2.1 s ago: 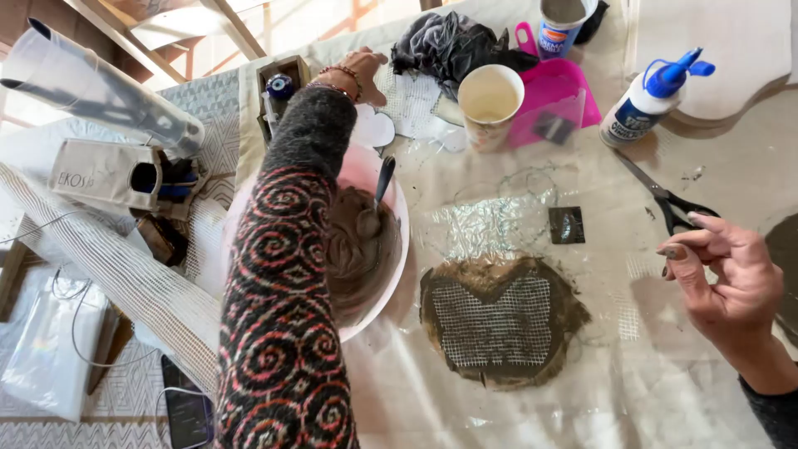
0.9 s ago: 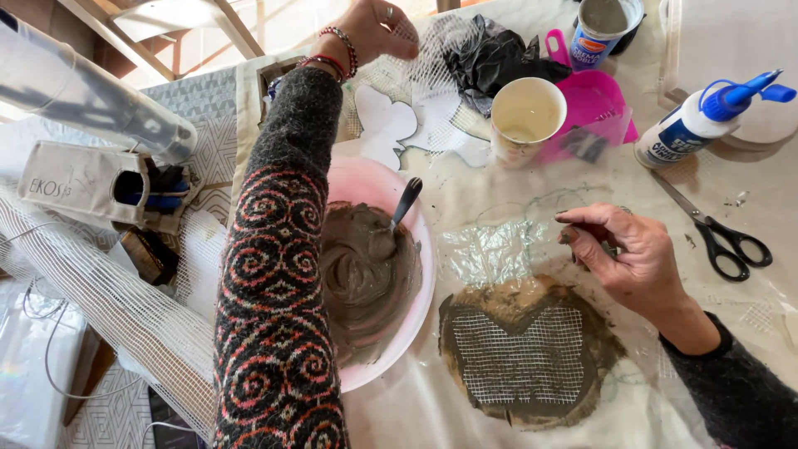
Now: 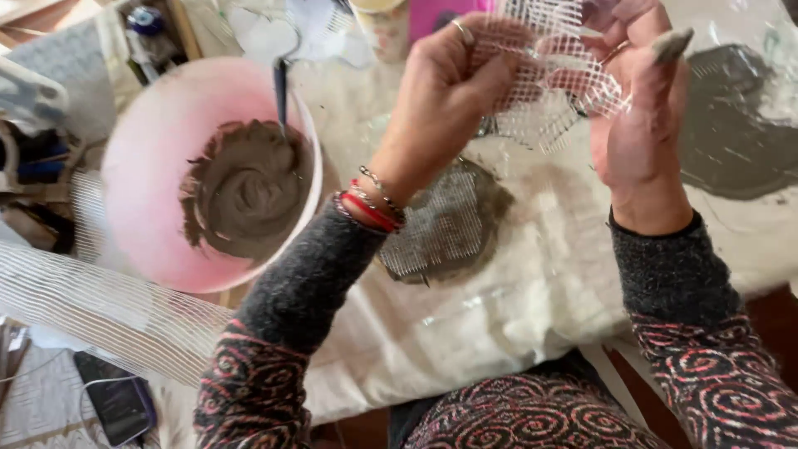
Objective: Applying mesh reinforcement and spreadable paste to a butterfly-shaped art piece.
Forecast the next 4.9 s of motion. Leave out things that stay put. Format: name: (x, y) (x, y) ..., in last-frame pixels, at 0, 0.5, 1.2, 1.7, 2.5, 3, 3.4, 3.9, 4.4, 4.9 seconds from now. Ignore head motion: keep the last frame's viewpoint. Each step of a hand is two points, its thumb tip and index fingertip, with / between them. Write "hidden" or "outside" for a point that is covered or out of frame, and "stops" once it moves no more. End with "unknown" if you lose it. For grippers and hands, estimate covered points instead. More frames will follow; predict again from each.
bunch of white mesh scraps: (549, 69) (603, 193) (571, 177) stops
small white mesh piece: hidden hidden (541, 180) (405, 240) (388, 250) (385, 242) (392, 236) (381, 236) stops
left hand: (514, 56)/(529, 40) (584, 213)/(563, 181) (531, 182)/(490, 147) (389, 240)/(387, 228) (375, 245)/(367, 228) (353, 224)/(339, 206) (349, 236)/(338, 216) (353, 246)/(344, 214) (358, 248)/(348, 211) (362, 246)/(344, 209)
right hand: (642, 48)/(587, 15) (620, 140)/(616, 134) (563, 176)/(561, 169) (413, 225)/(407, 215) (399, 247)/(395, 237) (402, 246)/(411, 235) (405, 235)/(423, 235) (403, 242)/(417, 242) (400, 246)/(414, 245) (398, 246)/(411, 243)

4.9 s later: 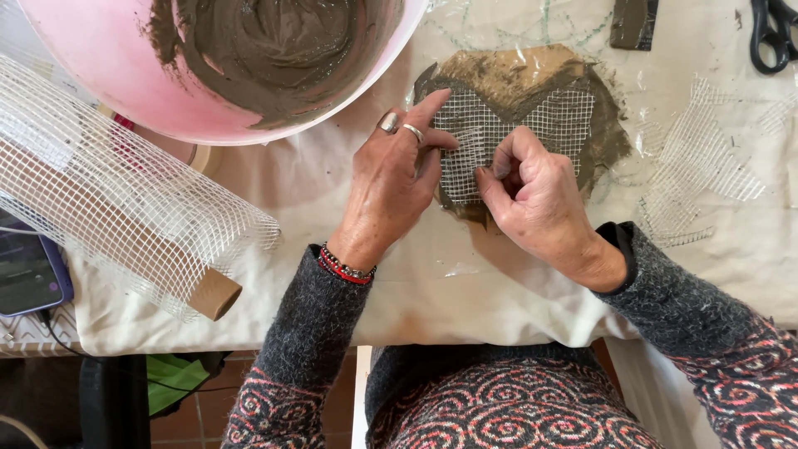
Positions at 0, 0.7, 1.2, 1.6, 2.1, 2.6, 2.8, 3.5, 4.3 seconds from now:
small white mesh patch: hidden hidden hidden hidden (691, 228) (735, 205) (718, 196) (793, 124) (537, 124)
left hand: (432, 151)/(441, 86) (457, 165)/(450, 95) (467, 175)/(475, 107) (489, 187)/(508, 121) (478, 165)/(504, 128) (558, 216)/(589, 170) (675, 243)/(682, 150) (656, 164)/(674, 149) (508, 133)/(505, 131)
right hand: (480, 170)/(503, 174) (479, 172)/(493, 167) (540, 125)/(564, 112) (736, 143)/(771, 127) (667, 241)/(697, 208) (739, 212)/(740, 198) (733, 184)/(729, 169) outside (557, 140)/(556, 108)

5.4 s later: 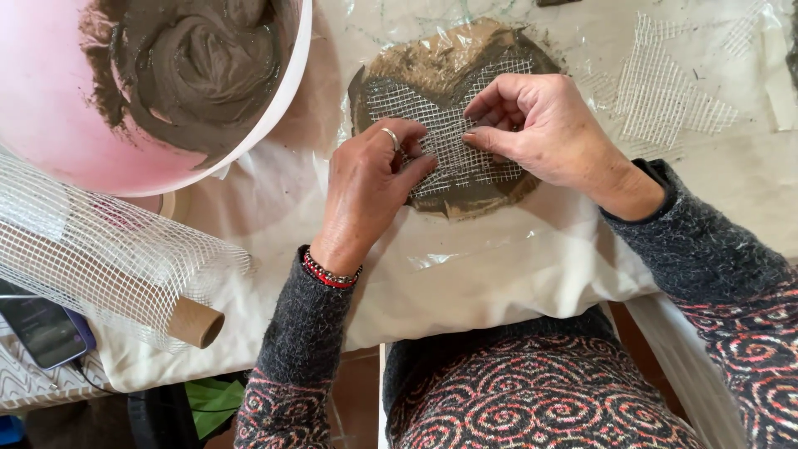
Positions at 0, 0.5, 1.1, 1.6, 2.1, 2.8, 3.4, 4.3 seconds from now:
small white mesh patch: (446, 143) (449, 141) (444, 141) (436, 151) (430, 143) (431, 148) (444, 149) (438, 154)
left hand: (430, 160)/(419, 133) (434, 171)/(437, 158) (411, 135)/(416, 88) (412, 128)/(403, 76) (367, 138)/(353, 73) (394, 156)/(386, 78) (396, 158)/(392, 79) (399, 161)/(397, 85)
right hand: (468, 138)/(468, 118) (470, 142)/(477, 113) (470, 145)/(462, 127) (450, 157)/(477, 136) (459, 126)/(453, 116) (450, 126)/(448, 119) (485, 129)/(478, 81) (479, 144)/(458, 127)

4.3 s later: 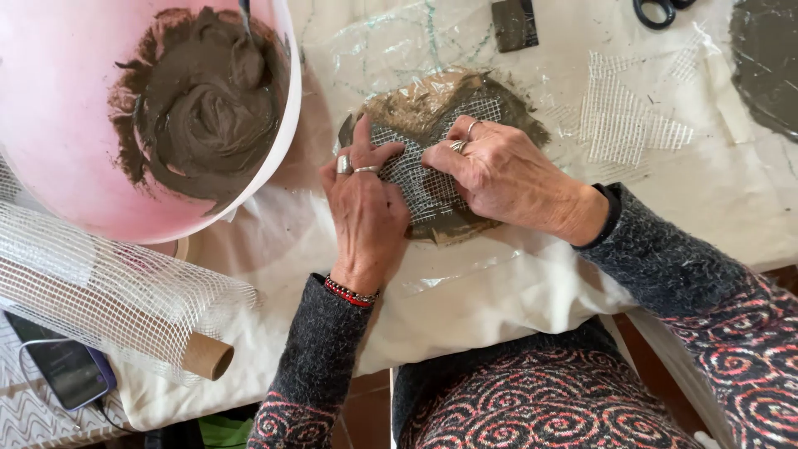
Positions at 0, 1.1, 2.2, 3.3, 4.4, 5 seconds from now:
rectangular white mesh piece: hidden (636, 146) (528, 109) (453, 152) (452, 153) (455, 145)
left hand: (382, 189)/(372, 123) (374, 178)/(384, 135) (360, 171)/(347, 126) (400, 202)/(410, 138) (399, 206)/(404, 130) (378, 192)/(373, 121)
right hand: (453, 169)/(430, 155) (622, 160)/(654, 131) (560, 100)/(560, 73) (469, 132)/(500, 135) (457, 149)/(458, 133) (452, 168)/(449, 151)

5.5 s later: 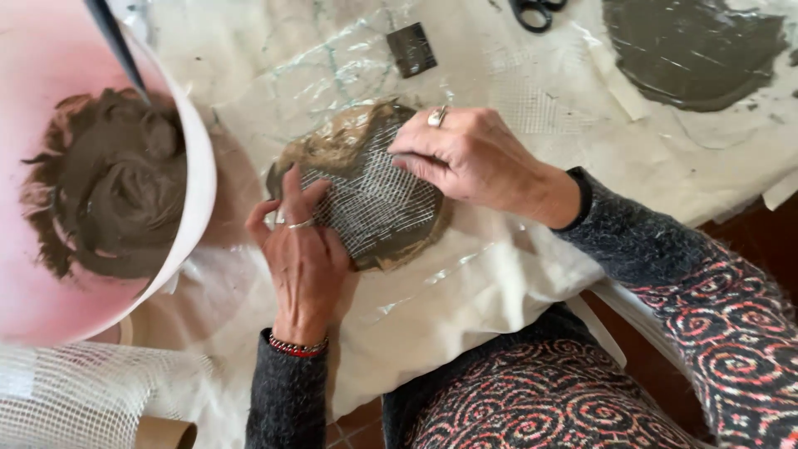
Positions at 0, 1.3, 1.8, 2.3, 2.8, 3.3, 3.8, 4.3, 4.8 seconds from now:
white mesh scrap: hidden (569, 145) (363, 201) (367, 219) (315, 208) (275, 264) (326, 243) (344, 223) hidden
narrow white mesh strip: (564, 50) (564, 50) (564, 50) (564, 50) (566, 36) (436, 65) outside outside outside
left hand: (318, 231)/(295, 166) (244, 227)/(185, 206) (367, 229)/(342, 188) (358, 232)/(351, 215) (299, 209)/(268, 170) (253, 253)/(260, 213) (295, 252)/(303, 225) (325, 229)/(331, 219) (492, 58)/outside
right hand: (397, 167)/(392, 154) (588, 135)/(594, 133) (381, 212)/(370, 184) (411, 199)/(408, 191) (564, 49)/(572, 6) (465, 41)/(470, 43) outside outside outside

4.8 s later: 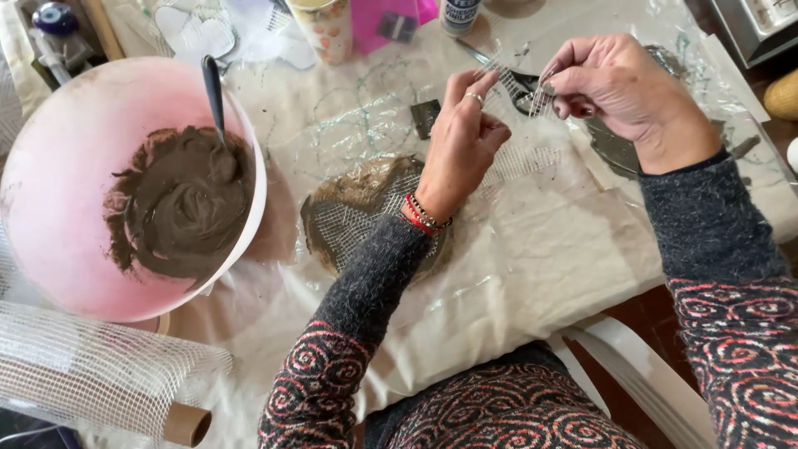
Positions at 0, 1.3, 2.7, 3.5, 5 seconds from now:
narrow white mesh strip: (521, 87) hidden (651, 68) hidden hidden
triangular white mesh piece: hidden hidden (410, 180) (450, 90) (426, 94)
black-handled scissors: (509, 80) (509, 80) (509, 80) (553, 80) (517, 99)
left hand: (507, 132)/(490, 68) (445, 273)/(435, 245) (422, 186)/(413, 167) (444, 104)/(447, 102) (427, 117)/(427, 107)

